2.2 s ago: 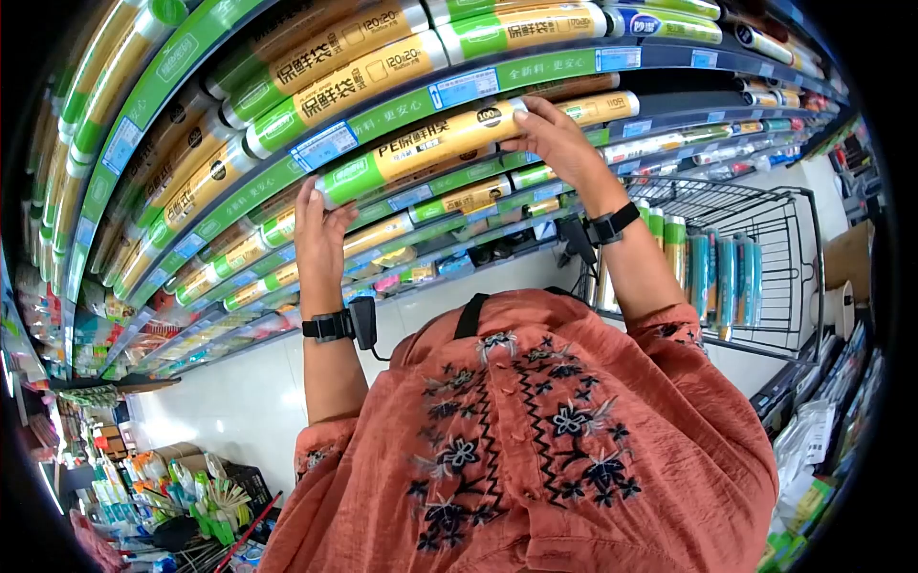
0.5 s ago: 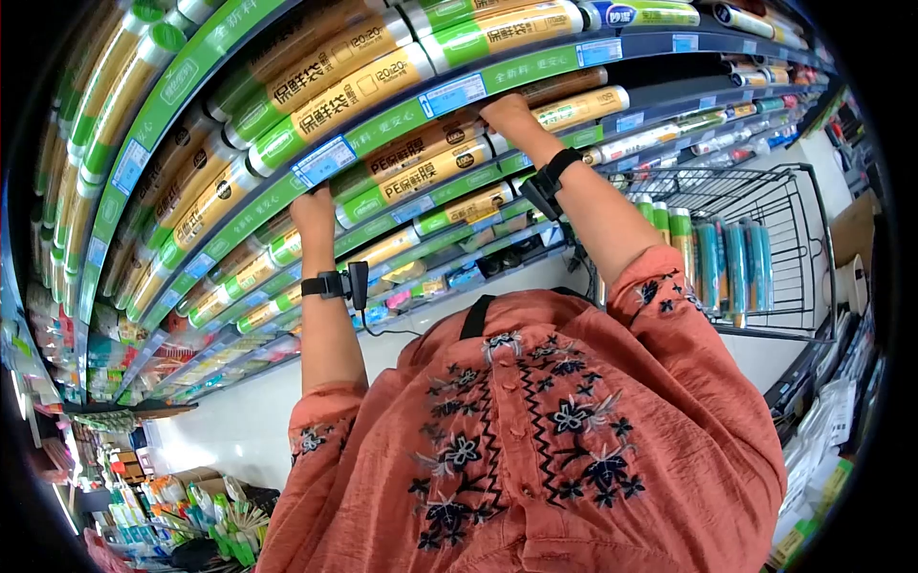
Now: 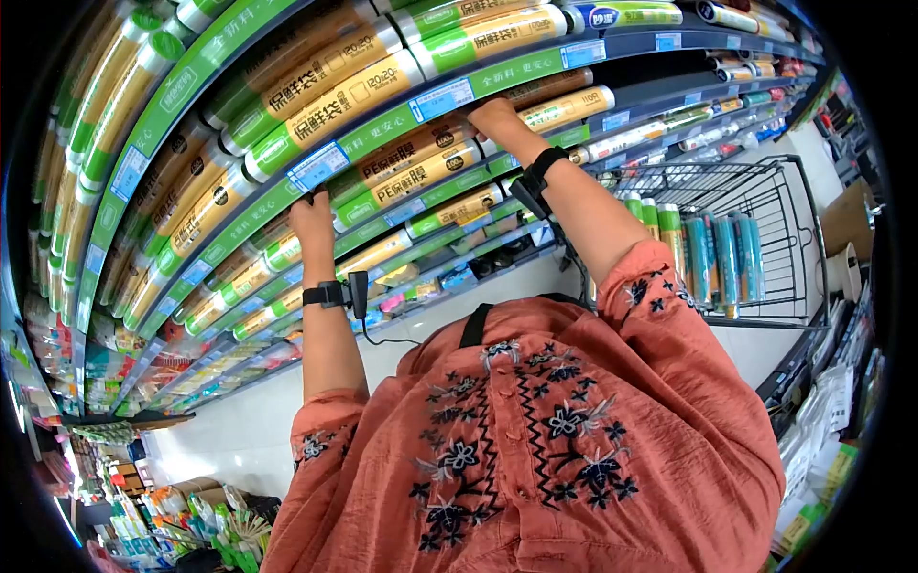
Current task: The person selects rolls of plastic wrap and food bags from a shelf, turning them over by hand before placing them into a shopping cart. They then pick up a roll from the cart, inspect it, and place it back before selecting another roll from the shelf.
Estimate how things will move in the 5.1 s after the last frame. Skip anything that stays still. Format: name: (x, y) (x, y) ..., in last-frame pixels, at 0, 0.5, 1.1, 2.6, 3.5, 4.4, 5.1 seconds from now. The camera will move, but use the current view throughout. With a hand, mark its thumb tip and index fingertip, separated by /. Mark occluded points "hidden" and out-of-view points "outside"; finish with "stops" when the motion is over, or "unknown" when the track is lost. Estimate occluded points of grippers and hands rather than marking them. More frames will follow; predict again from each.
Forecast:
yellow and green food bag roll: hidden hidden (637, 248) (637, 248) (639, 243) (679, 233) (713, 219)
left hand: (323, 187)/(321, 196) (341, 231)/(324, 219) (409, 300)/(405, 298) (620, 307)/(606, 304) (644, 263)/(628, 270) (677, 237)/(679, 247) (642, 181)/(631, 183)
right hand: (462, 118)/(472, 133) (465, 118)/(473, 125) (818, 230)/(764, 300) (854, 235)/(842, 245) (714, 297)/(706, 298) (688, 269)/(695, 246) (772, 229)/(752, 224)

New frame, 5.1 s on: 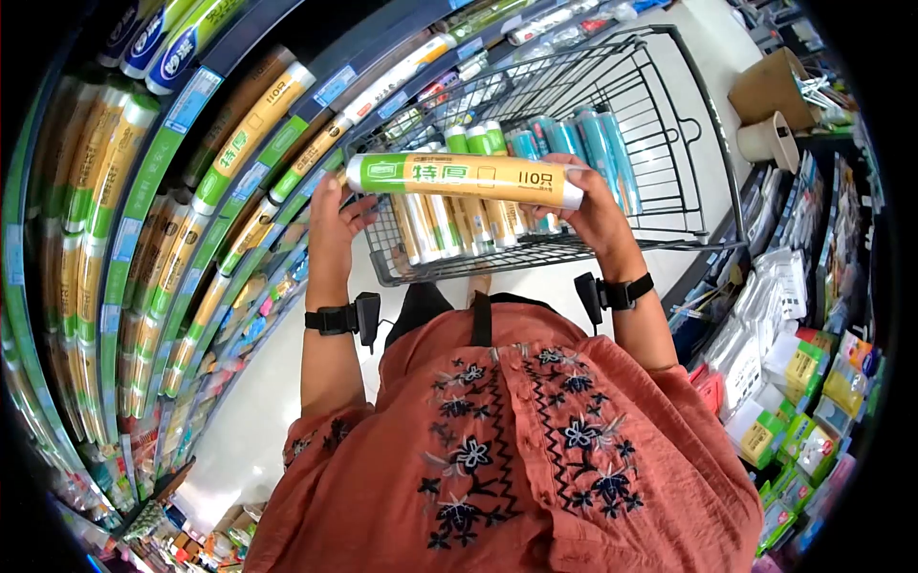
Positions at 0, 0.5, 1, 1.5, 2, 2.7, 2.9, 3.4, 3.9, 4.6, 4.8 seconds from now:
yellow and green food bag roll: (463, 178) (402, 183) (359, 191) (341, 192) (316, 196) (275, 169) (267, 152) (256, 141) (252, 134) stops
left hand: (330, 183)/(342, 175) (277, 227)/(303, 216) (239, 250)/(275, 240) (223, 253)/(267, 248) (219, 266)/(241, 247) (203, 248)/(203, 233) (199, 232)/(203, 225) (199, 212)/(199, 213) (204, 200)/(196, 202) (345, 241)/(344, 236) (356, 237)/(356, 232)
right hand: (574, 169)/(543, 161) (516, 119)/(475, 148) (466, 114)/(438, 148) (442, 104)/(429, 158) (402, 125)/(390, 134) (345, 106)/(350, 88) (323, 87)/(331, 71) (306, 77)/(315, 65) (300, 78)/(308, 62) (493, 184)/(513, 174) (493, 207)/(514, 201)

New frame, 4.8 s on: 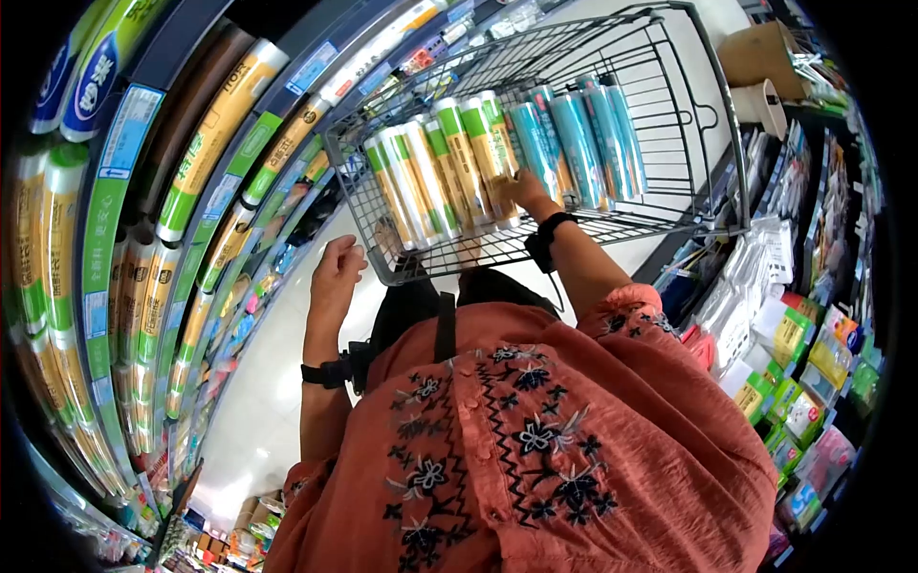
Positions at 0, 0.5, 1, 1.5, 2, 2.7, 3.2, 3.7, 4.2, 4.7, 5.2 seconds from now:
yellow and green food bag roll: (489, 158) (489, 156) (487, 160) (479, 186) (457, 236) (416, 209) (379, 196) (317, 188) (285, 179) (245, 144) (221, 135)
left hand: (358, 249)/(354, 239) (364, 261)/(360, 253) (368, 261)/(364, 252) (365, 199)/(367, 192) (323, 225)/(344, 223) (280, 285)/(284, 250) (254, 298)/(251, 266) (216, 309)/(212, 276) (198, 305)/(196, 273) (182, 257)/(183, 242) (175, 234)/(164, 235)
right hand: (495, 187)/(515, 177) (488, 198)/(495, 194) (481, 188)/(490, 193) (534, 213)/(511, 212) (549, 227)/(520, 223) (563, 174)/(525, 147) (526, 154)/(502, 126) (465, 109)/(445, 89) (411, 88)/(398, 76) (317, 55)/(316, 53) (277, 52)/(279, 51)

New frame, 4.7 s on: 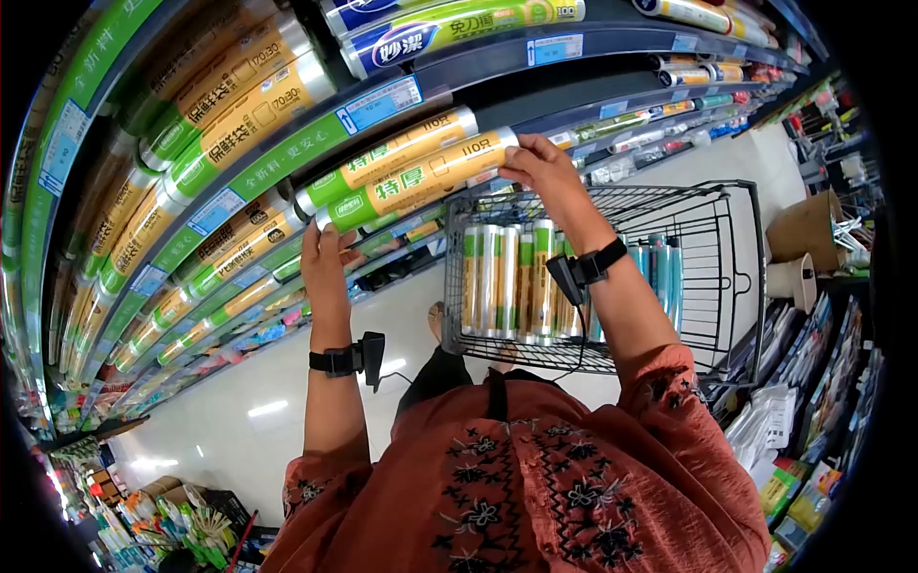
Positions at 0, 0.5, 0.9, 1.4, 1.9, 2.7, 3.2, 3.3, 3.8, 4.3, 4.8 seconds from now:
yellow and green food bag roll: (417, 178) (395, 159) stops
yellow and green food bag roll: (542, 279) (542, 279) (542, 279) (542, 279) (543, 272) (579, 277) (580, 324) (580, 323) (570, 301) (568, 303) (544, 301)
left hand: (327, 227)/(320, 218) (326, 206)/(302, 202) (342, 217)/(317, 200) (428, 265)/(423, 255) (444, 298)/(438, 292) (472, 290)/(466, 281) (486, 262)/(495, 253) (484, 267)/(495, 258) (446, 288)/(463, 278) (436, 288)/(459, 280) (402, 295)/(421, 278)
right hand: (512, 147)/(506, 144) (477, 126)/(474, 125) (483, 127)/(482, 120) (561, 278)/(565, 280) (533, 318)/(541, 316) (595, 286)/(583, 297) (645, 331)/(613, 329) (645, 320)/(616, 326) (658, 300)/(633, 277) (660, 294)/(634, 288) (647, 296)/(619, 284)

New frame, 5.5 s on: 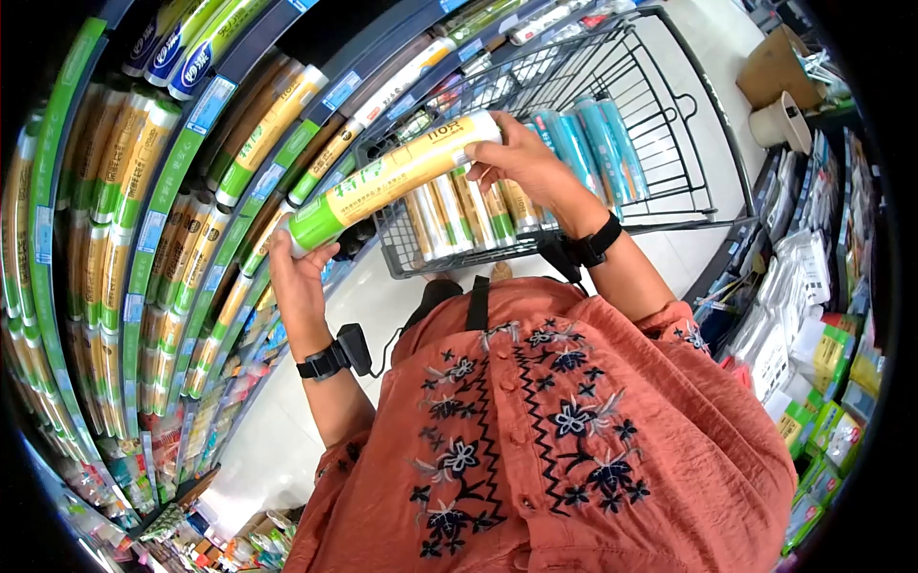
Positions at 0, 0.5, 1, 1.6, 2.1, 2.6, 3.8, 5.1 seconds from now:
yellow and green food bag roll: (392, 178) (409, 176) (433, 182) (413, 184) (410, 169) (408, 161) (395, 168) (274, 156)
left hand: (279, 230)/(296, 213) (288, 237)/(299, 212) (311, 236)/(307, 202) (340, 218)/(283, 201) (355, 195)/(279, 185) (339, 180)/(279, 181) (331, 182)/(270, 187) (240, 218)/(228, 217)
right hand: (471, 146)/(474, 125) (493, 153)/(490, 117) (514, 158)/(519, 124) (513, 159)/(512, 132) (505, 154)/(502, 123) (514, 140)/(500, 114) (499, 163)/(475, 111) (314, 100)/(332, 81)

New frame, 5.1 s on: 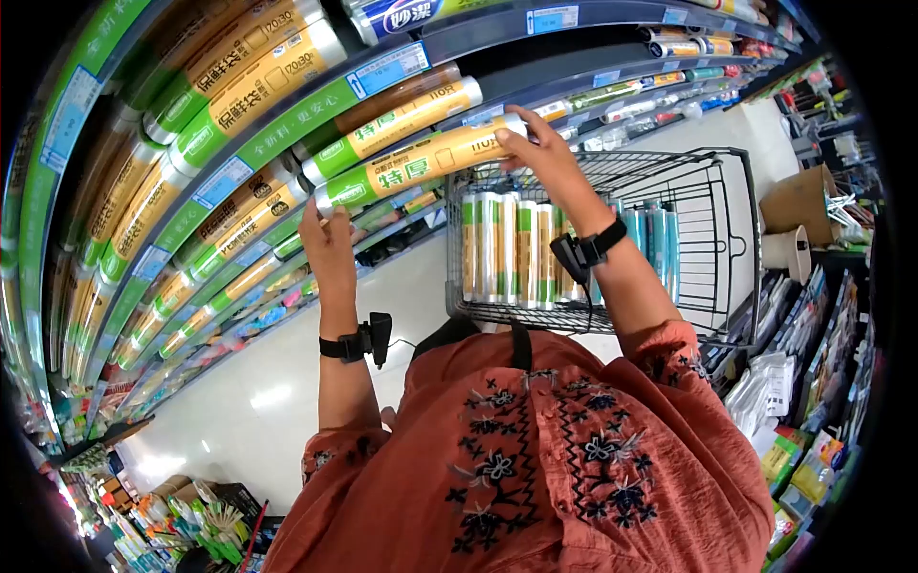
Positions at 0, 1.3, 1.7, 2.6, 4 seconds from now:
yellow and green food bag roll: (420, 163) (392, 127) stops
left hand: (339, 211)/(314, 198) (349, 176)/(311, 172) (349, 189)/(318, 179) (447, 209)/(439, 204) (502, 253)/(491, 255)
right hand: (500, 133)/(505, 114) (451, 94)/(464, 81) (465, 97)/(475, 76) (612, 241)/(608, 242) (550, 253)/(558, 261)

